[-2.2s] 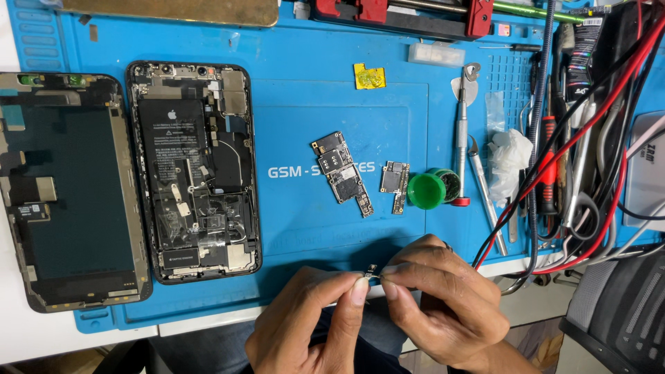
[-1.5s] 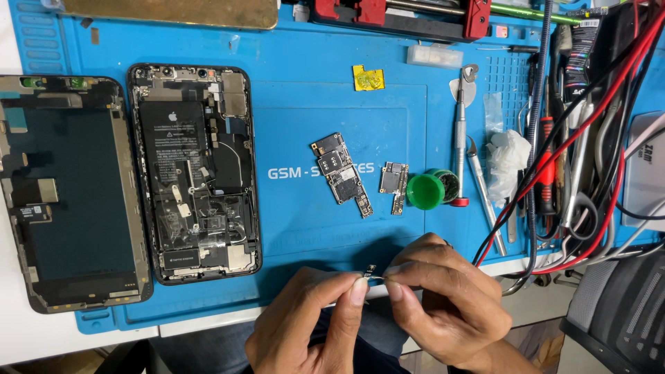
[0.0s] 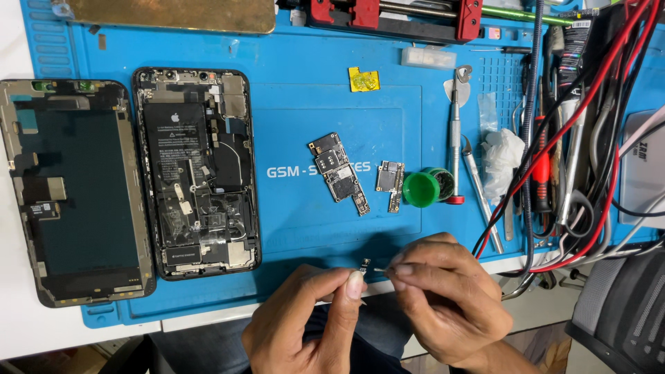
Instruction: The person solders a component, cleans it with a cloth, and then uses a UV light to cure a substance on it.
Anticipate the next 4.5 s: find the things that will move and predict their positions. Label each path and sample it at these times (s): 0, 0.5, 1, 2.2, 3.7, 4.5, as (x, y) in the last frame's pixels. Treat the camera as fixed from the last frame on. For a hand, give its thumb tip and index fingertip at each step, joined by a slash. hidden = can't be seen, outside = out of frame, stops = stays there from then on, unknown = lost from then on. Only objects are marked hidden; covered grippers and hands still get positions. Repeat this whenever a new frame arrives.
metal SIM ejector pin: (381, 270) (376, 273) (374, 270) (378, 265) hidden (398, 88)
left hand: (356, 278)/(358, 287) (356, 278)/(358, 285) (355, 278)/(356, 284) (357, 280)/(360, 285) (355, 300)/(357, 290) (352, 301)/(355, 291)
right hand: (392, 279)/(405, 276) (379, 282)/(395, 277) (378, 280)/(391, 276) (382, 275)/(398, 271) (404, 97)/(396, 86) outside

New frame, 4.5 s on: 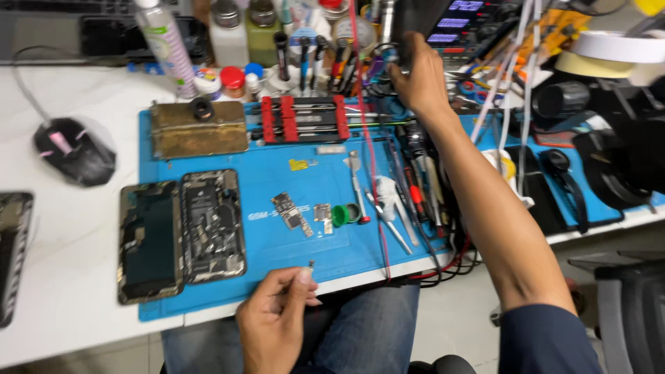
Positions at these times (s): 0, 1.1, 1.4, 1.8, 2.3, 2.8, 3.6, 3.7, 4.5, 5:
small flex cable component: (311, 267) (368, 285) (364, 291) (361, 295) (356, 290) (350, 302) stops
gray corded UV lamp: (402, 54) (424, 250) (411, 271) (400, 276) (396, 270) (390, 287) stops
left hand: (306, 280)/(311, 281) (368, 292)/(369, 298) (362, 305)/(363, 307) (359, 306)/(357, 307) (355, 306)/(354, 303) (352, 313)/(350, 319) stops
right hand: (396, 67)/(402, 39) (436, 252)/(459, 232) (410, 273)/(429, 237) (391, 282)/(408, 252) (385, 283)/(403, 250) (378, 299)/(401, 263) stops

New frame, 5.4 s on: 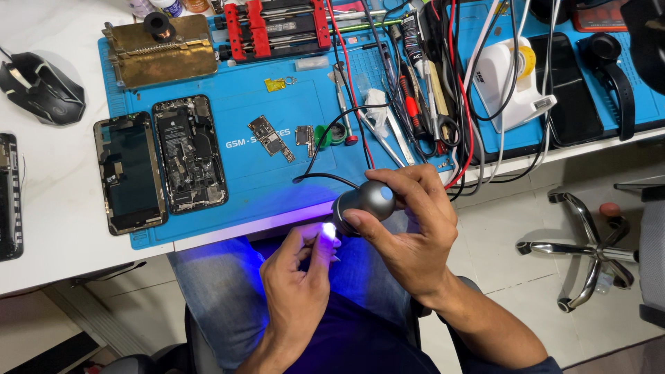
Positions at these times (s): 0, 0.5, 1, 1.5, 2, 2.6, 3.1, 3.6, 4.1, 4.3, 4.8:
small flex cable component: (329, 229) (331, 230) (335, 254) (340, 262) (337, 262) (343, 265) (341, 264) (340, 262) (342, 257) (343, 261) (341, 269)
gray corded UV lamp: (364, 207) (365, 210) (378, 226) (376, 241) (374, 242) (378, 240) (381, 241) (379, 241) (369, 232) (379, 237) (381, 253)
left hand: (328, 238)/(331, 242) (330, 240)/(332, 242) (332, 268)/(328, 260) (316, 287)/(328, 269) (323, 286)/(319, 275) (332, 293)/(326, 277) (336, 289)/(316, 280) (336, 282)/(316, 271) (335, 276)/(314, 262) (338, 281)/(311, 265) (337, 294)/(305, 275)
right hand: (349, 218)/(373, 182) (351, 220)/(374, 183) (375, 232)/(387, 194) (371, 259)/(384, 210) (371, 258)/(386, 209) (376, 256)/(391, 206) (381, 258)/(395, 207) (376, 256)/(391, 206) (366, 249)/(382, 201) (378, 252)/(392, 203) (375, 276)/(395, 219)

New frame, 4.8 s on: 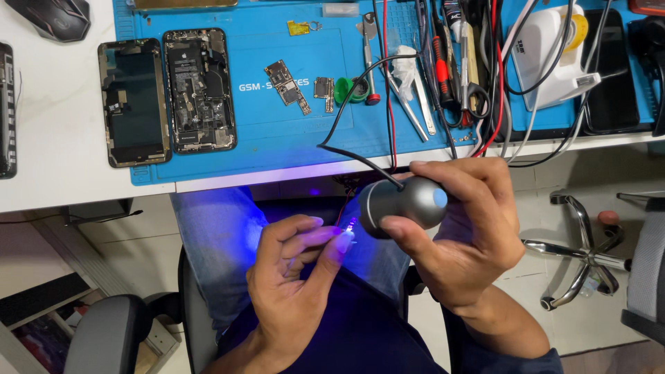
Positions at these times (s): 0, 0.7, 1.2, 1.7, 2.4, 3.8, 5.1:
small flex cable component: (350, 226) (338, 213) (336, 211) (337, 213) (338, 214) (340, 216) (336, 226)
gray corded UV lamp: (402, 207) (373, 188) (375, 189) (376, 191) (376, 192) (381, 192) (373, 199)
left hand: (343, 251)/(313, 228) (333, 230)/(317, 215) (331, 228)/(318, 216) (332, 229)/(321, 217) (334, 229)/(322, 219) (333, 229)/(325, 220) (338, 233)/(337, 222)
right hand: (394, 228)/(421, 174) (357, 202)/(385, 160) (359, 203)/(388, 160) (360, 204)/(388, 161) (360, 206)/(389, 161) (370, 206)/(392, 161) (362, 214)/(383, 167)

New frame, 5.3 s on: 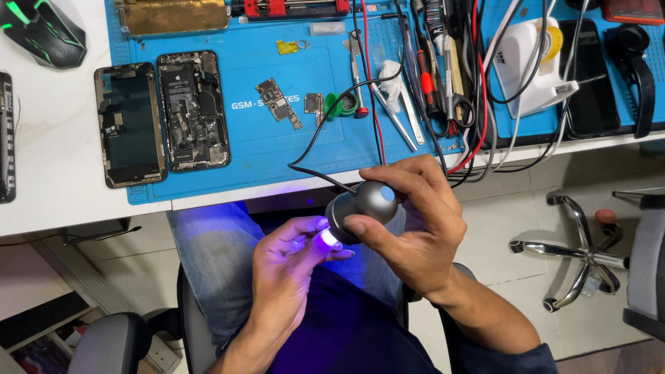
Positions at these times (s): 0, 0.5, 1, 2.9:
small flex cable component: (329, 237) (334, 236) (334, 234) (317, 200)
gray corded UV lamp: (361, 210) (362, 205) (360, 205) outside
left hand: (332, 240)/(331, 231) (340, 240)/(327, 215) (342, 241)/(315, 213) (317, 216)/(310, 207)
right hand: (352, 226)/(370, 180) (350, 218)/(370, 174) (349, 217)/(369, 173) outside

